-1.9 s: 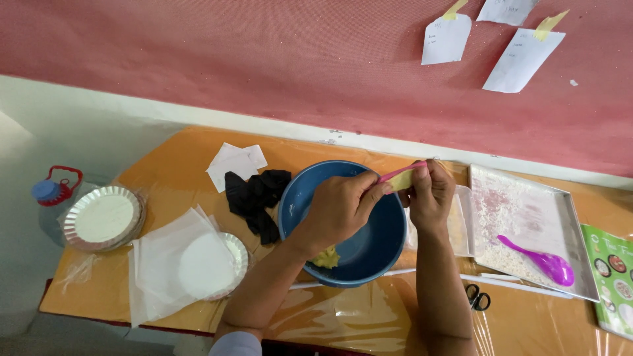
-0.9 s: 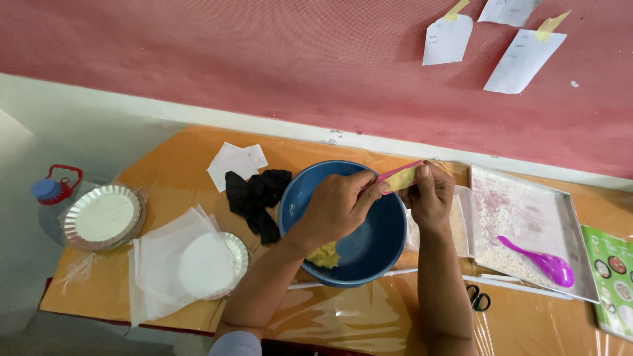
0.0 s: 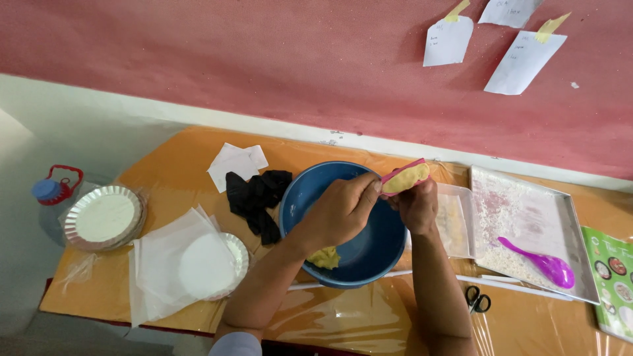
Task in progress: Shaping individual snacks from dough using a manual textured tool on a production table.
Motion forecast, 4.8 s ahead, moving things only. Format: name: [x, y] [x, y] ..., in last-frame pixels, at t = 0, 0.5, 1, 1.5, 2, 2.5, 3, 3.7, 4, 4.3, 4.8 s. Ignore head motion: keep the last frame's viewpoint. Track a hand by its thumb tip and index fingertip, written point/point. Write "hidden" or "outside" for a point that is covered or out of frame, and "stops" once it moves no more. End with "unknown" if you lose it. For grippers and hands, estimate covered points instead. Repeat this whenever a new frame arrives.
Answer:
small piece of yellow dough: [407, 179] [407, 181] [413, 181] [412, 179] [410, 177] [418, 174] [417, 174] [415, 176] [408, 179] [406, 183] [410, 185]
left hand: [377, 181]/[383, 199] [381, 188]/[390, 195] [381, 197]/[388, 192] [380, 197]/[382, 196] [378, 196]/[379, 193] [378, 198]/[378, 201] [376, 196]/[375, 202] [375, 194]/[377, 192] [370, 193]/[372, 195] [370, 195]/[371, 195] [370, 195]/[370, 199]
right hand: [429, 180]/[391, 192] [420, 171]/[390, 188] [414, 172]/[395, 191] [403, 173]/[386, 195] [396, 173]/[382, 195] [405, 170]/[395, 193] [399, 172]/[394, 192] [392, 177]/[387, 193] [430, 169]/[410, 176] [424, 168]/[417, 184] [437, 179]/[410, 184]

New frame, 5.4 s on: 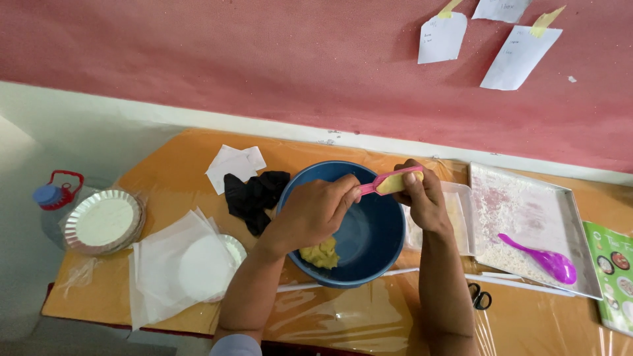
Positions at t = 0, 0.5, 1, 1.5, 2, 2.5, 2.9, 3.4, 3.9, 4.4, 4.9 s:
pink ridged plastic paddle: [385, 179] [385, 181] [385, 179] [387, 170] [386, 169] [381, 177] [378, 180] [378, 180] [376, 183] [376, 181] [372, 171]
small piece of yellow dough: [396, 183] [398, 185] [399, 183] [401, 169] [400, 165] [398, 172] [395, 176] [395, 177] [395, 179] [396, 176] [396, 162]
left hand: [357, 190]/[358, 195] [359, 193]/[363, 195] [356, 191]/[360, 196] [361, 189]/[361, 190] [359, 187]/[358, 193] [355, 190]/[356, 191] [354, 191]/[353, 196] [350, 193]/[352, 196] [348, 191]/[346, 203] [344, 189]/[340, 202] [341, 184]/[338, 194]
right hand: [411, 171]/[399, 186] [421, 166]/[409, 186] [425, 167]/[416, 182] [396, 183]/[432, 141] [378, 173]/[436, 130] [385, 180]/[420, 130] [386, 189]/[417, 133] [373, 190]/[409, 131] [391, 190]/[420, 134] [388, 188]/[411, 137] [391, 171]/[401, 163]

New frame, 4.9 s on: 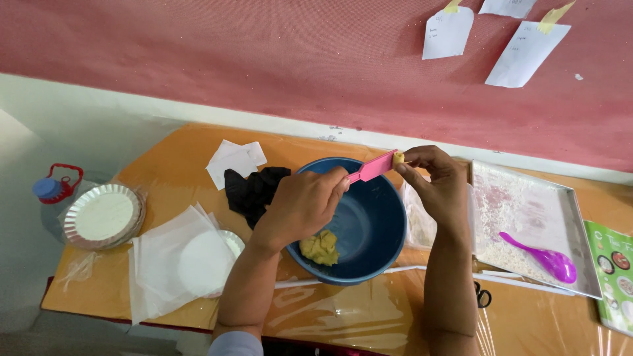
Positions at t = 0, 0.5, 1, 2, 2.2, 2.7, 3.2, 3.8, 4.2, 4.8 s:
pink ridged plastic paddle: [375, 167] [372, 162] [368, 153] [371, 154] [370, 153] [370, 152] [357, 152] [326, 167] [330, 168] [332, 148]
small piece of yellow dough: [399, 158] [397, 154] [457, 141] hidden hidden hidden [409, 190] stops
left hand: [343, 180]/[340, 190] [341, 176]/[338, 188] [336, 171]/[333, 180] [337, 171]/[337, 177] [337, 171]/[336, 176] [336, 171]/[338, 172] [326, 163]/[328, 168] [304, 165]/[304, 174] [309, 167]/[308, 173] [306, 157]/[309, 161]
right hand: [394, 167]/[404, 159] [403, 158]/[401, 152] [464, 147]/[463, 142] [412, 191]/[415, 187] [413, 191]/[414, 185] [417, 191]/[415, 184] [364, 212]/[357, 201] [336, 218]/[326, 202] [327, 220]/[316, 208] [326, 210]/[320, 205]

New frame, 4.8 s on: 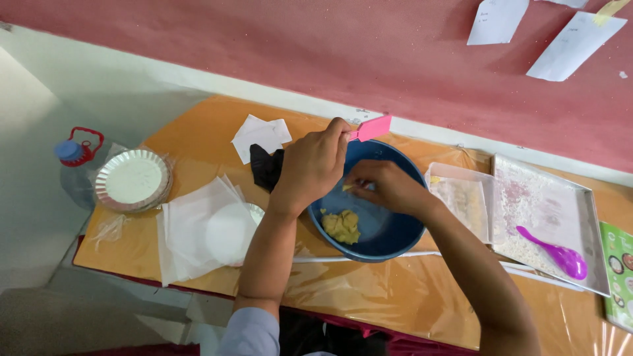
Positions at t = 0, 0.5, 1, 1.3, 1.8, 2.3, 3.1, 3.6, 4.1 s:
pink ridged plastic paddle: [371, 129] [408, 143] [418, 135] [426, 135] [427, 138] [425, 141] [427, 143] [431, 147] [432, 148]
small piece of yellow dough: [348, 187] [425, 137] [427, 139] [433, 140] [434, 144] [431, 143] [435, 143] [432, 149] [440, 147]
left hand: [345, 136]/[345, 140] [380, 148]/[383, 155] [390, 142]/[396, 148] [397, 143]/[404, 149] [397, 146]/[403, 152] [395, 145]/[400, 153] [399, 147]/[404, 156] [402, 153]/[407, 160] [404, 153]/[406, 160]
right hand: [352, 191]/[346, 186] [428, 139]/[436, 129] [426, 142]/[432, 137] [432, 147]/[438, 143] [445, 146]/[440, 124] [446, 140]/[441, 127] [428, 143]/[418, 155] [447, 142]/[419, 164] [434, 143]/[422, 160]

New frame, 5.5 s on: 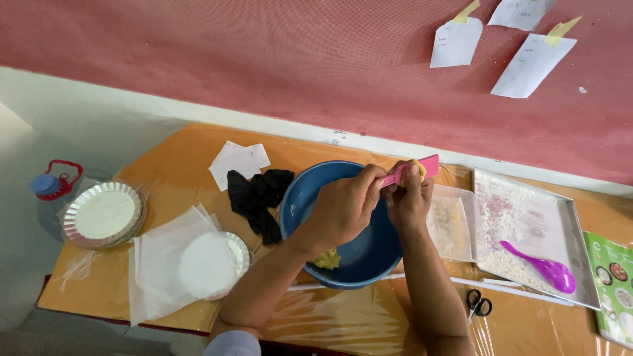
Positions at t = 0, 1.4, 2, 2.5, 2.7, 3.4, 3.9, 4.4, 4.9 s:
pink ridged plastic paddle: [408, 171] [388, 155] [391, 166] [397, 165] [399, 161] [420, 173] [413, 170] [393, 162] [390, 165]
small piece of yellow dough: [420, 169] [391, 170] [392, 175] [392, 171] [394, 166] [419, 175] [402, 173] [385, 171] [383, 173]
left hand: [379, 180]/[383, 185] [361, 167]/[364, 166] [365, 175]/[368, 174] [366, 175]/[372, 179] [366, 172]/[372, 175] [385, 184]/[391, 187] [380, 176]/[385, 180] [366, 176]/[369, 175] [362, 176]/[365, 178]
right hand: [416, 164]/[399, 182] [394, 168]/[400, 167] [392, 172]/[402, 167] [392, 162]/[412, 166] [399, 169]/[431, 168] [411, 169]/[396, 194] [406, 168]/[385, 181] [374, 183]/[396, 159] [374, 177]/[389, 154]

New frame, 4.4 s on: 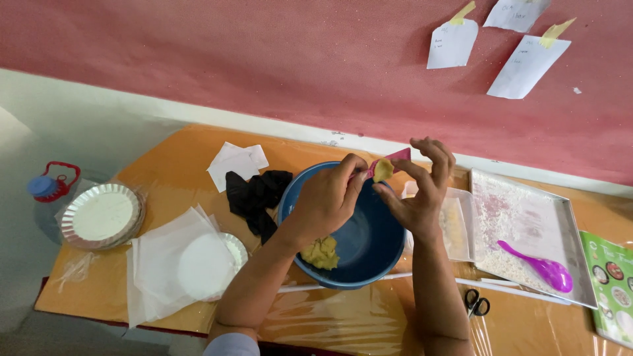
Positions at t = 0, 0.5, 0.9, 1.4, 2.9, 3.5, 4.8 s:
pink ridged plastic paddle: [391, 161] [387, 164] [385, 157] [396, 159] [356, 137] stops
small piece of yellow dough: [383, 170] [380, 172] [383, 171] [400, 162] [359, 166] hidden [366, 168]
left hand: [363, 175]/[367, 174] [360, 175]/[363, 177] [361, 173]/[364, 171] [372, 178]/[377, 177] [335, 152]/[343, 148] stops
right hand: [371, 182]/[393, 158] [371, 176]/[386, 154] [381, 168]/[392, 164] [405, 157]/[410, 164] [357, 167]/[362, 165] [374, 159]/[363, 181] [363, 167]/[352, 161]

